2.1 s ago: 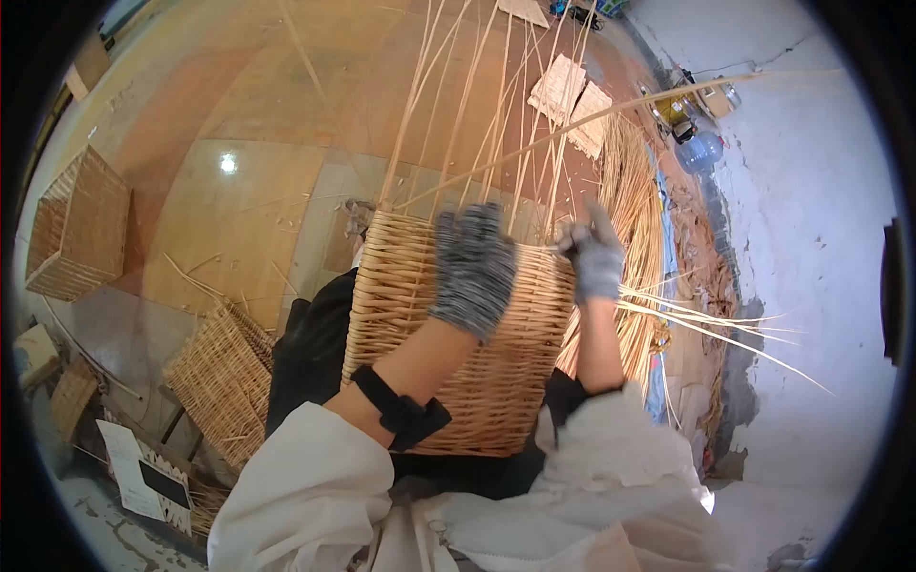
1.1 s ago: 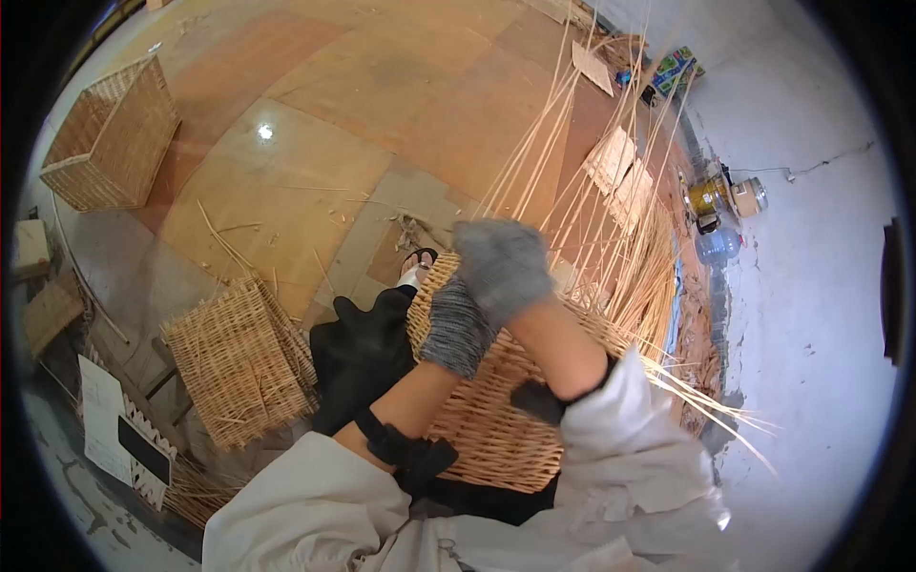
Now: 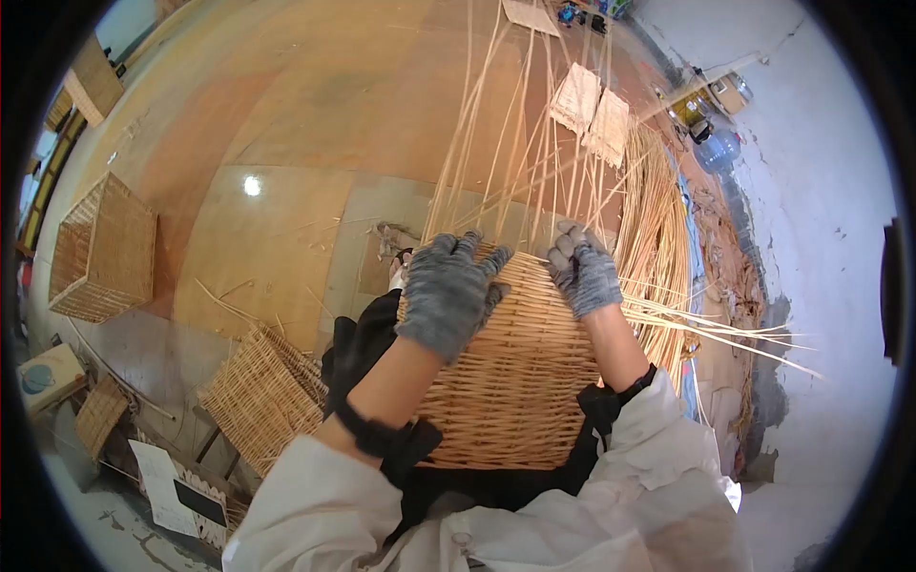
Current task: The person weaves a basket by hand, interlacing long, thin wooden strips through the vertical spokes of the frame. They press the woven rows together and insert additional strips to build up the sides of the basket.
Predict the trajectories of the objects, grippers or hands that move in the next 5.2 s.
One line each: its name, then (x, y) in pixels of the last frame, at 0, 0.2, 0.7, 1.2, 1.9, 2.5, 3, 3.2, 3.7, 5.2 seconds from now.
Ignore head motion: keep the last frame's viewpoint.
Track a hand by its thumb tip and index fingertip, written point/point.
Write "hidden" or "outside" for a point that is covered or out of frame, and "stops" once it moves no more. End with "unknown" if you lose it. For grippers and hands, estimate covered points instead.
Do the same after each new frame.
unfinished wicker basket with long spokes: (501, 357) (502, 358) (493, 362) (465, 393) (419, 382) (443, 384) (457, 391) (468, 382) (488, 370) (482, 386)
left hand: (504, 287)/(493, 246) (532, 277)/(500, 233) (570, 296)/(555, 253) (538, 358)/(541, 327) (454, 319)/(430, 283) (461, 314)/(441, 289) (452, 282)/(425, 282) (488, 306)/(454, 283) (509, 318)/(487, 278) (483, 300)/(444, 291)
right hand: (581, 228)/(563, 228) (532, 170)/(532, 160) (563, 183)/(558, 174) (554, 309)/(558, 306) (423, 283)/(439, 284) (482, 307)/(480, 296) (527, 192)/(537, 170) (574, 275)/(573, 265) (607, 285)/(607, 269) (516, 230)/(517, 219)

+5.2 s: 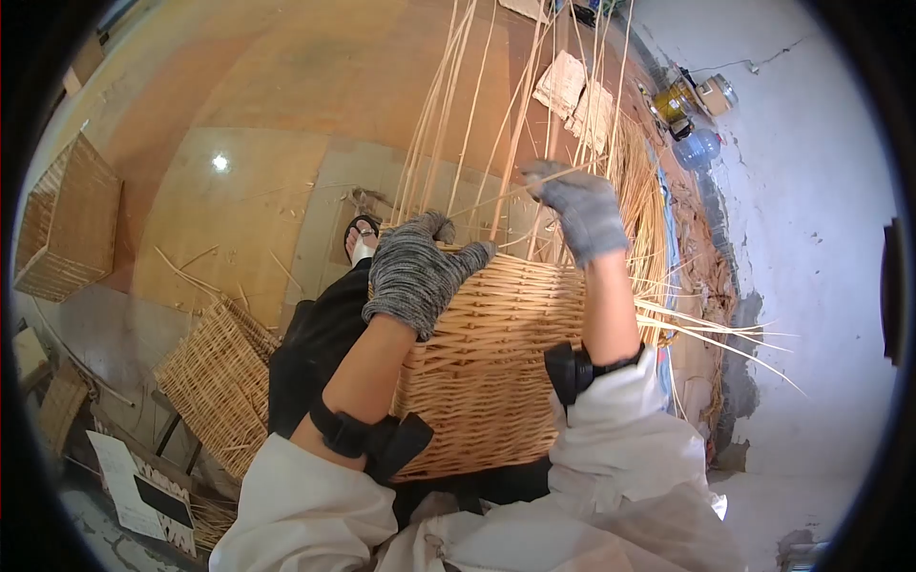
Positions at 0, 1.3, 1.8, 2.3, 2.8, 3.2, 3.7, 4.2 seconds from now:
unfinished wicker basket with long spokes: (487, 357) (437, 347) (469, 351) (498, 362) (591, 433) (581, 467) (485, 392) (471, 382)
left hand: (491, 257)/(443, 247) (466, 268)/(444, 229) (481, 265)/(472, 231) (451, 344)/(411, 300) (425, 308)/(353, 220) (624, 539)/(645, 370) (415, 350)/(364, 272) (417, 346)/(378, 283)
right hand: (530, 182)/(529, 172) (473, 245)/(469, 241) (519, 188)/(534, 151) (581, 357)/(572, 348) (764, 382)/(732, 341) (714, 406)/(707, 370) (600, 332)/(615, 304) (574, 317)/(579, 304)

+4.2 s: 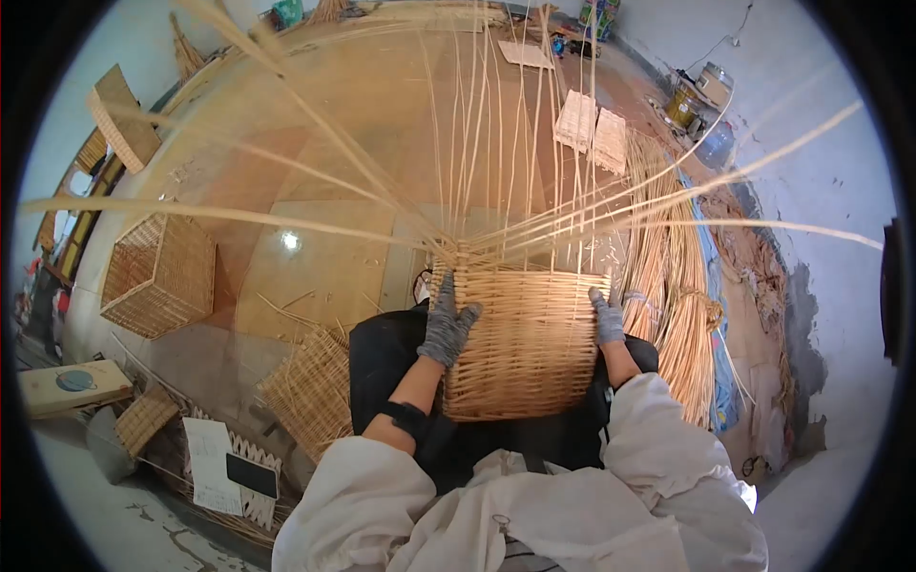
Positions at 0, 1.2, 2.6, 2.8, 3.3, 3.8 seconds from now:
unfinished wicker basket with long spokes: (521, 343) (508, 308) (524, 312) (538, 306) (559, 294) (551, 302)
left hand: (475, 307)/(445, 270) (485, 287)/(458, 256) (470, 274)/(453, 243) (568, 256)/(564, 232) (583, 208)/(583, 211) (554, 232)/(557, 232)
right hand: (594, 288)/(602, 283) (490, 224)/(492, 218) (557, 248)/(560, 248) (549, 251)/(547, 248) (560, 242)/(556, 245) (602, 254)/(595, 258)

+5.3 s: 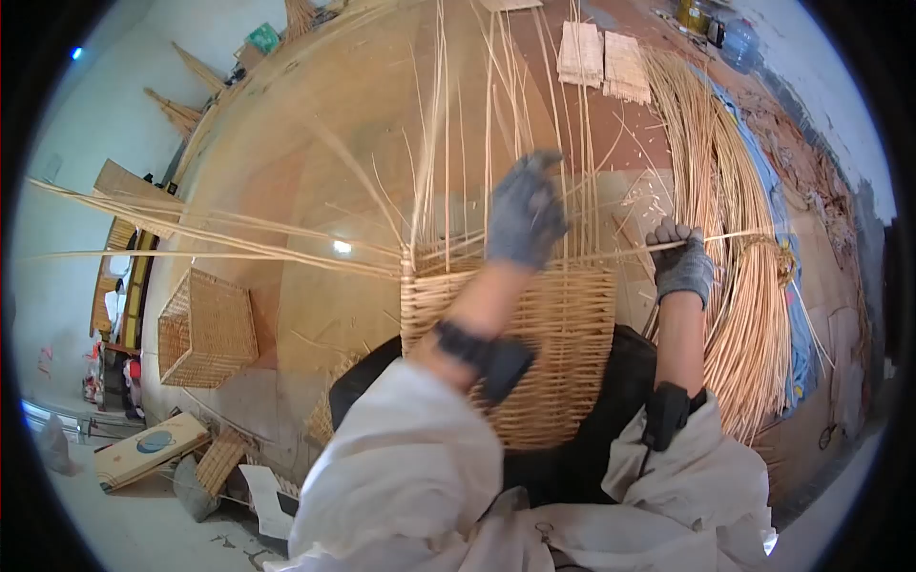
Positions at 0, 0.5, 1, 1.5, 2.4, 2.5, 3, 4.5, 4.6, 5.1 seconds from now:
unfinished wicker basket with long spokes: (508, 355) (487, 364) (501, 351) (501, 354) (499, 346) (499, 344) (505, 374) (489, 352) (484, 354) (508, 353)
left hand: (576, 200)/(580, 183) (421, 311)/(415, 281) (459, 265)/(447, 273) (472, 247)/(442, 255) (564, 288)/(534, 264) (529, 292)/(493, 263) (428, 357)/(403, 350) (440, 267)/(429, 263) (437, 273)/(421, 269) (424, 281)/(387, 263)
right hand: (695, 225)/(684, 240) (587, 238)/(588, 233) (452, 131)/(462, 114) (527, 249)/(526, 236) (650, 254)/(637, 249) (629, 273)/(618, 274) (604, 345)/(607, 333) (447, 195)/(451, 185) (442, 172)/(439, 154) (557, 244)/(556, 242)

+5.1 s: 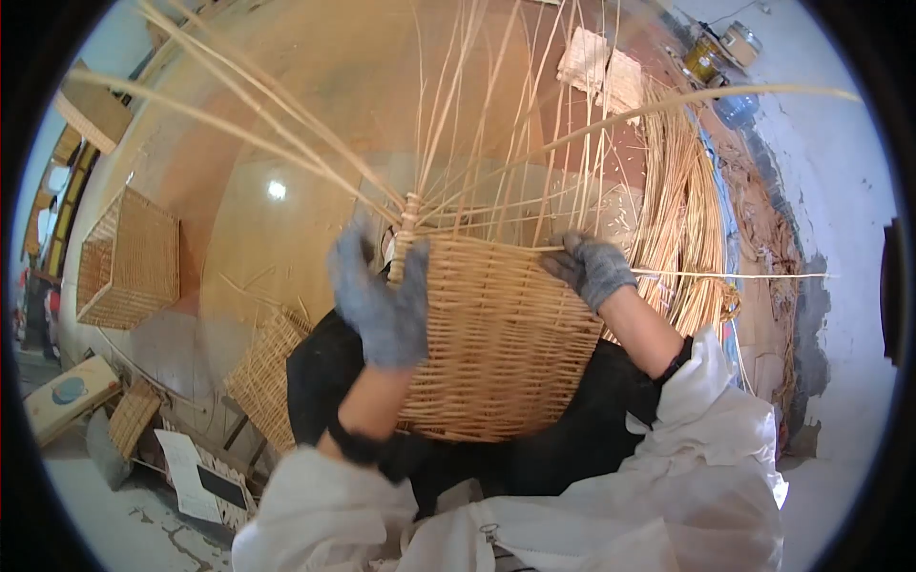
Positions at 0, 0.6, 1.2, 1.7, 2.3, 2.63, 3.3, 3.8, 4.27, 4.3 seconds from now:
unfinished wicker basket with long spokes: (494, 337) (496, 334) (495, 334) (468, 334) (478, 328) (490, 336) (488, 328) (482, 329) (458, 339) (461, 338)
left hand: (434, 242)/(396, 212) (534, 260)/(502, 241) (607, 301)/(583, 263) (401, 257)/(378, 230) (403, 253)/(389, 229) (477, 264)/(472, 233) (562, 289)/(545, 246) (556, 279)/(541, 243) (419, 246)/(398, 225) (419, 245)/(399, 224)
right hand: (565, 236)/(561, 233) (627, 217)/(621, 219) (630, 284)/(635, 285) (440, 220)/(439, 216) (517, 244)/(512, 235) (547, 268)/(539, 249) (595, 222)/(591, 215) (641, 263)/(634, 261) (358, 203)/(387, 196) (352, 200)/(384, 194)

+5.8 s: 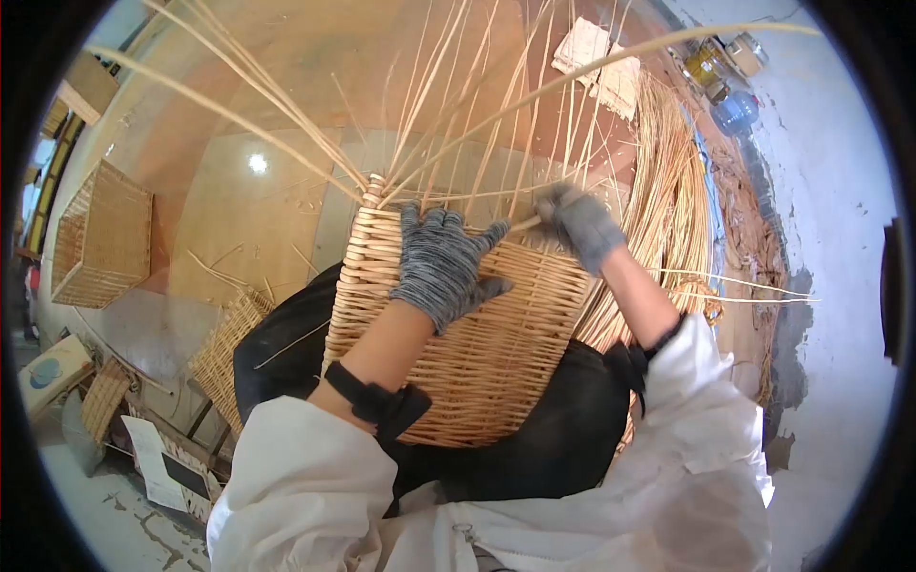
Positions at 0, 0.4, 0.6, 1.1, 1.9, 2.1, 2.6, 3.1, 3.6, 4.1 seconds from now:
unfinished wicker basket with long spokes: (455, 329) (460, 330) (452, 334) (456, 328) (489, 320) (487, 317) (470, 318) (424, 337) (439, 329) (448, 321)
left hand: (512, 273)/(487, 210) (573, 289)/(564, 232) (586, 304)/(561, 251) (586, 303)/(569, 254) (575, 250)/(572, 238) (528, 230)/(527, 226) (560, 285)/(576, 259) (379, 231)/(378, 195) (429, 260)/(410, 212) (514, 266)/(505, 208)
right hand: (538, 201)/(537, 193) (626, 233)/(614, 223) (602, 251)/(598, 245) (608, 244)/(599, 246) (597, 238)/(592, 227) (579, 304)/(577, 265) (588, 287)/(587, 256) (317, 217)/(322, 209) (506, 218)/(500, 226) (555, 226)/(556, 212)

